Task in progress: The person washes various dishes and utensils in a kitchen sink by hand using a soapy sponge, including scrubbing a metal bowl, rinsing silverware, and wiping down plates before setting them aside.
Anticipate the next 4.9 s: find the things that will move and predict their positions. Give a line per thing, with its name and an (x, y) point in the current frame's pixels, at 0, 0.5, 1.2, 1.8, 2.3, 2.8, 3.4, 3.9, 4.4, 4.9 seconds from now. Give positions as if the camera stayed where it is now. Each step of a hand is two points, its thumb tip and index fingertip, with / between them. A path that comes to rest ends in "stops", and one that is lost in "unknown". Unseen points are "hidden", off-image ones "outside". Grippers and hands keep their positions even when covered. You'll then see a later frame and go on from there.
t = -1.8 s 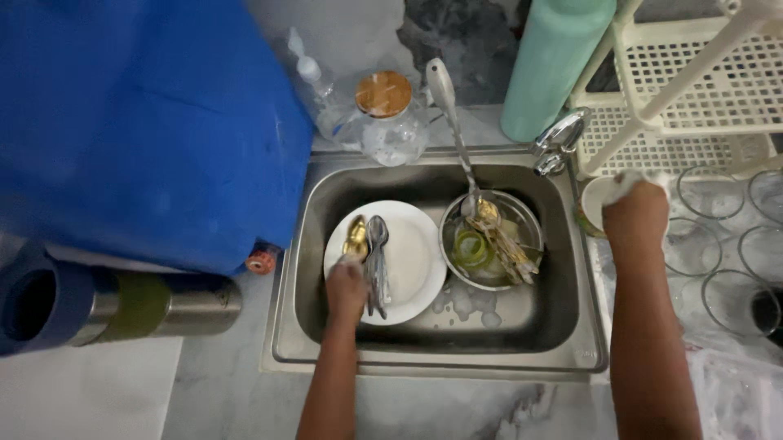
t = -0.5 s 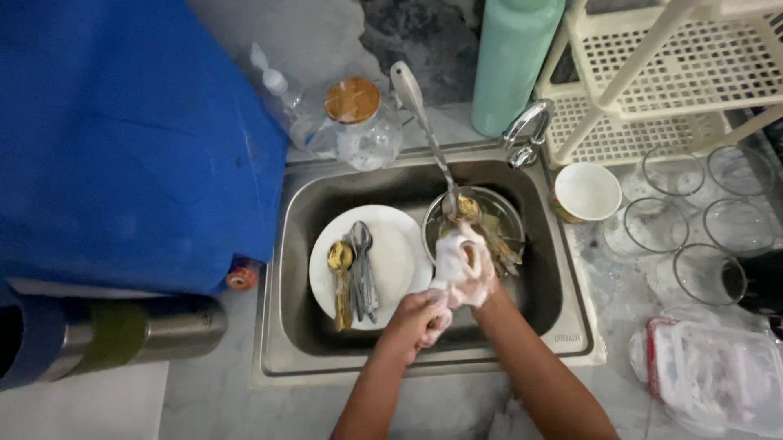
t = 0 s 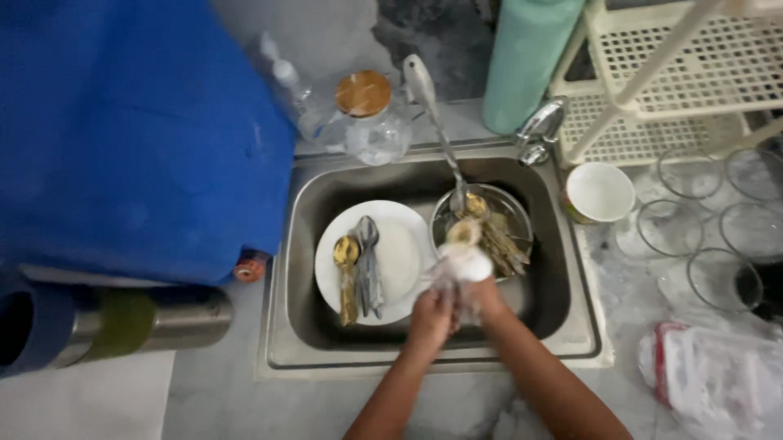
soapy yellow sponge: (462, 265) (478, 243) (478, 238) (451, 242) (479, 255) (454, 272) (455, 270) (441, 300) (423, 247) (445, 246)
gold spoon: (454, 260) (475, 228) hidden hidden hidden hidden hidden hidden hidden hidden
gold spoon: hidden hidden (363, 247) (437, 274) (453, 275) (447, 266) (440, 269) (416, 287) (422, 266) (430, 253)
left hand: (446, 291)/(458, 309) (386, 276)/(384, 283) (359, 264)/(362, 277) (443, 303)/(434, 319) (442, 313)/(443, 325) (447, 294)/(447, 321) (440, 268)/(427, 266) (379, 256)/(401, 243) (408, 253)/(429, 250) (413, 243)/(418, 239)
right hand: (441, 262)/(441, 262) (466, 261)/(468, 247) (475, 256)/(478, 240) (435, 265)/(448, 269) (502, 218)/(494, 245) (466, 262)/(432, 266) (436, 282)/(441, 273) (435, 316)/(423, 311) (400, 261)/(405, 234) (435, 238)/(440, 227)

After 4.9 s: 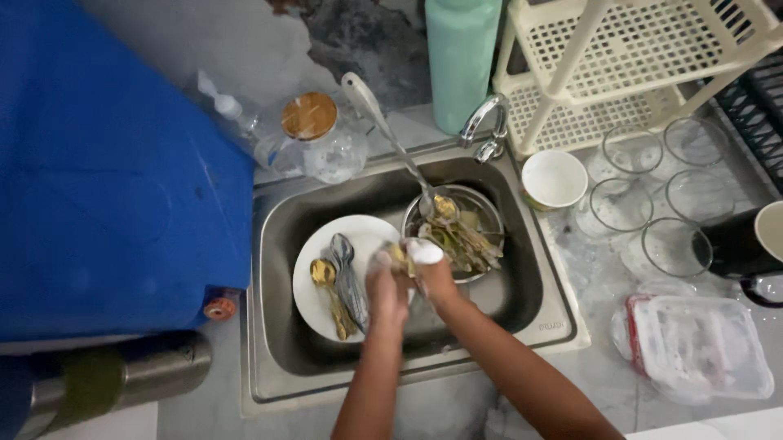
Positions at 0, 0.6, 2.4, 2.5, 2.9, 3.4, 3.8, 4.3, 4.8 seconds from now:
soapy yellow sponge: (416, 255) (466, 241) (450, 235) (441, 257) (438, 245) (439, 243) (418, 252) (407, 289) (463, 242)
gold spoon: (403, 264) (455, 239) hidden hidden hidden hidden hidden hidden hidden
gold spoon: hidden (326, 292) (445, 283) (428, 283) (422, 272) (420, 266) (407, 270) (380, 278) (453, 238)
left hand: (384, 256)/(391, 252) (342, 290)/(328, 293) (436, 314)/(443, 299) (434, 306)/(436, 299) (424, 296)/(426, 284) (424, 292)/(425, 283) (414, 294)/(396, 271) (355, 269)/(363, 249) (344, 295)/(330, 298)
right hand: (404, 249)/(408, 237) (465, 257)/(471, 257) (451, 218)/(447, 223) (447, 237)/(439, 246) (435, 233)/(419, 239) (433, 241)/(419, 236) (405, 270)/(402, 257) (406, 312)/(397, 302) (461, 257)/(461, 259)

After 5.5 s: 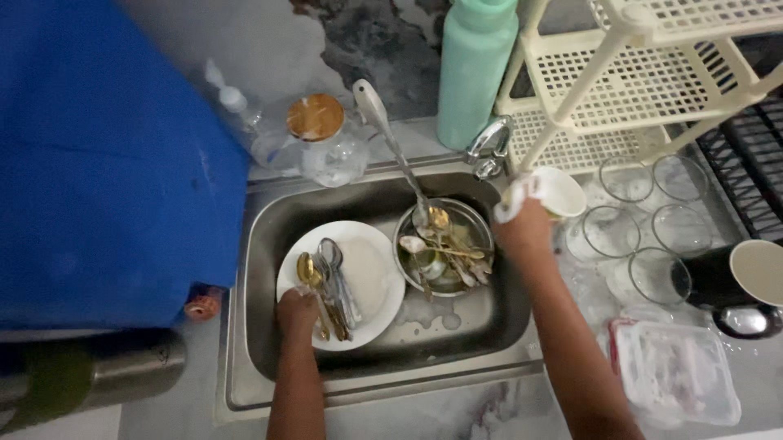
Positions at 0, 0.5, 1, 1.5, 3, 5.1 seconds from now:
soapy yellow sponge: (516, 199) (551, 185) (523, 200) (422, 258) (452, 253) (442, 259)
gold spoon: (313, 291) (315, 268) (399, 267) (410, 290) (445, 245) hidden
gold spoon: hidden hidden (325, 297) (325, 297) (314, 289) (429, 283)
left hand: (317, 297)/(304, 297) (317, 286)/(316, 283) (398, 286)/(402, 278) (415, 312)/(419, 304) (340, 286)/(334, 291) (418, 309)/(426, 323)
right hand: (500, 215)/(510, 216) (534, 205)/(544, 207) (513, 215)/(520, 216) (415, 265)/(424, 267) (443, 268)/(447, 268) (455, 242)/(439, 242)

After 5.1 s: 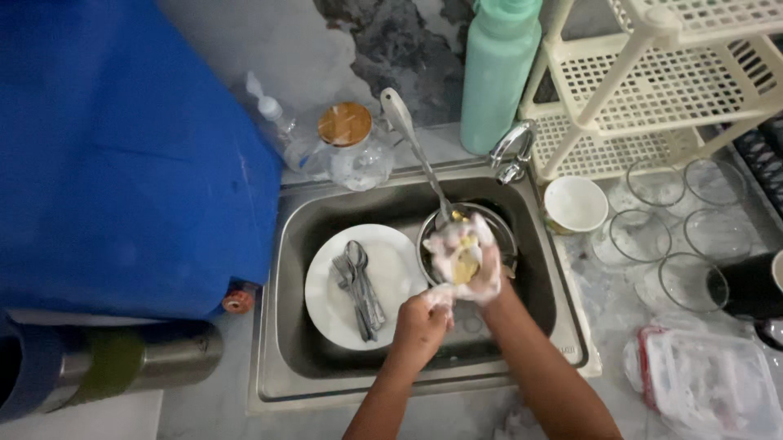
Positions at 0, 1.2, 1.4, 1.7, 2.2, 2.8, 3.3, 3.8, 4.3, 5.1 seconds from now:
soapy yellow sponge: (467, 260) (493, 241) (569, 202) (568, 190) (472, 233) (453, 245) (488, 235) (454, 258) (418, 299) (445, 243)
gold spoon: (454, 285) (472, 247) hidden hidden hidden hidden hidden hidden hidden hidden
bunch of silver forks: (357, 297) (348, 289) (343, 287) (345, 279) (422, 271) (433, 261) (430, 271) (440, 250) (386, 267) (436, 308)
left hand: (443, 311)/(451, 325) (358, 297)/(349, 300) (347, 297)/(346, 301) (351, 294)/(349, 294) (417, 288)/(421, 279) (438, 299)/(447, 295) (437, 298)/(448, 304) (438, 299)/(441, 280) (393, 265)/(391, 264) (446, 307)/(446, 303)
right hand: (481, 244)/(464, 244) (492, 263)/(495, 251) (549, 234)/(565, 213) (559, 206)/(575, 205) (465, 238)/(468, 233) (483, 221)/(443, 231) (484, 220)/(479, 212) (433, 263)/(444, 240) (406, 309)/(412, 301) (430, 247)/(440, 244)

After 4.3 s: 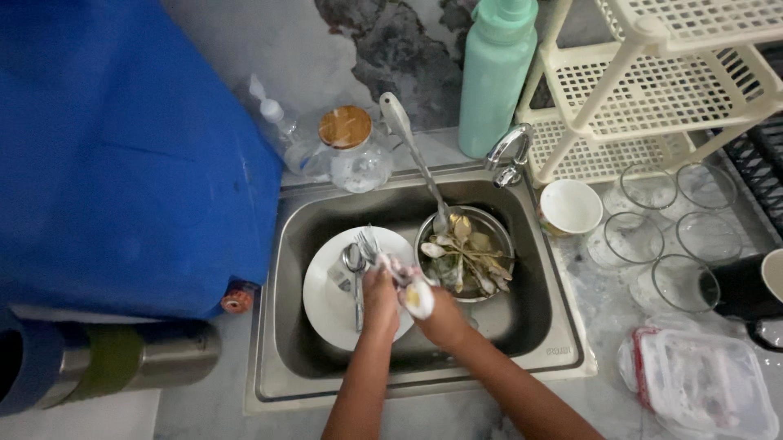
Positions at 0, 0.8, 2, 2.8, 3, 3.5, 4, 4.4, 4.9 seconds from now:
soapy yellow sponge: (415, 297) (441, 242) (489, 246) (458, 219) (467, 225) (455, 251) (408, 287) (403, 297) (422, 294)
bunch of silver forks: (383, 265) (432, 305) (463, 242) hidden hidden hidden (474, 250) stops
silver spoon and fork bunch: (356, 285) (356, 285) (352, 289) (420, 294) (412, 287) (427, 287) (396, 285) (390, 275) (380, 284)
left hand: (389, 263)/(388, 262) (442, 304)/(443, 300) (357, 297)/(350, 301) (423, 312)/(429, 304) (416, 311)/(418, 302) (430, 308)/(436, 304) (406, 318)/(402, 311) (375, 296)/(388, 279) (374, 270)/(388, 261)
right hand: (403, 307)/(408, 300) (426, 246)/(436, 242) (479, 257)/(484, 254) (445, 228)/(451, 213) (452, 230)/(467, 207) (454, 223)/(446, 234) (403, 294)/(397, 294) (399, 295)/(401, 294) (416, 309)/(430, 306)

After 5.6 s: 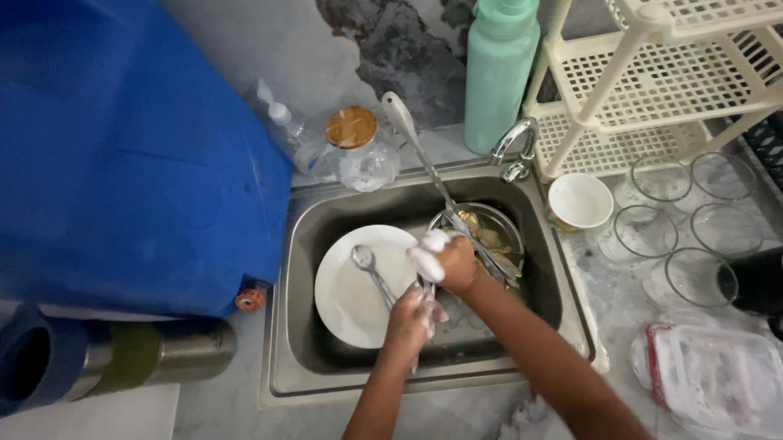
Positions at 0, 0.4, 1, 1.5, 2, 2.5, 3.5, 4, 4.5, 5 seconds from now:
soapy yellow sponge: (429, 257) (419, 265) (446, 259) (466, 271) (492, 235) (491, 247) (447, 247) (442, 250) (466, 242) (458, 264)
silver spoon and fork bunch: (423, 298) (416, 304) (437, 297) (451, 285) (482, 236) (472, 244) hidden hidden hidden hidden
bunch of silver spoons: (377, 280) (377, 280) (377, 280) (377, 280) (378, 280) (372, 283) (429, 288) (426, 287) (447, 285) (450, 279)
left hand: (434, 304)/(433, 310) (433, 303)/(438, 299) (447, 299)/(454, 301) (438, 303)/(439, 296) (410, 293)/(411, 296) (383, 296)/(376, 300) (430, 320)/(435, 313) (423, 322)/(426, 299) (432, 320)/(452, 317) (444, 317)/(450, 321)
right hand: (412, 264)/(413, 260) (407, 290)/(399, 279) (464, 255)/(458, 240) (435, 274)/(446, 260) (479, 259)/(475, 252) (482, 264)/(486, 256) (442, 249)/(440, 241) (428, 271)/(419, 259) (479, 226)/(446, 220) (476, 250)/(446, 261)

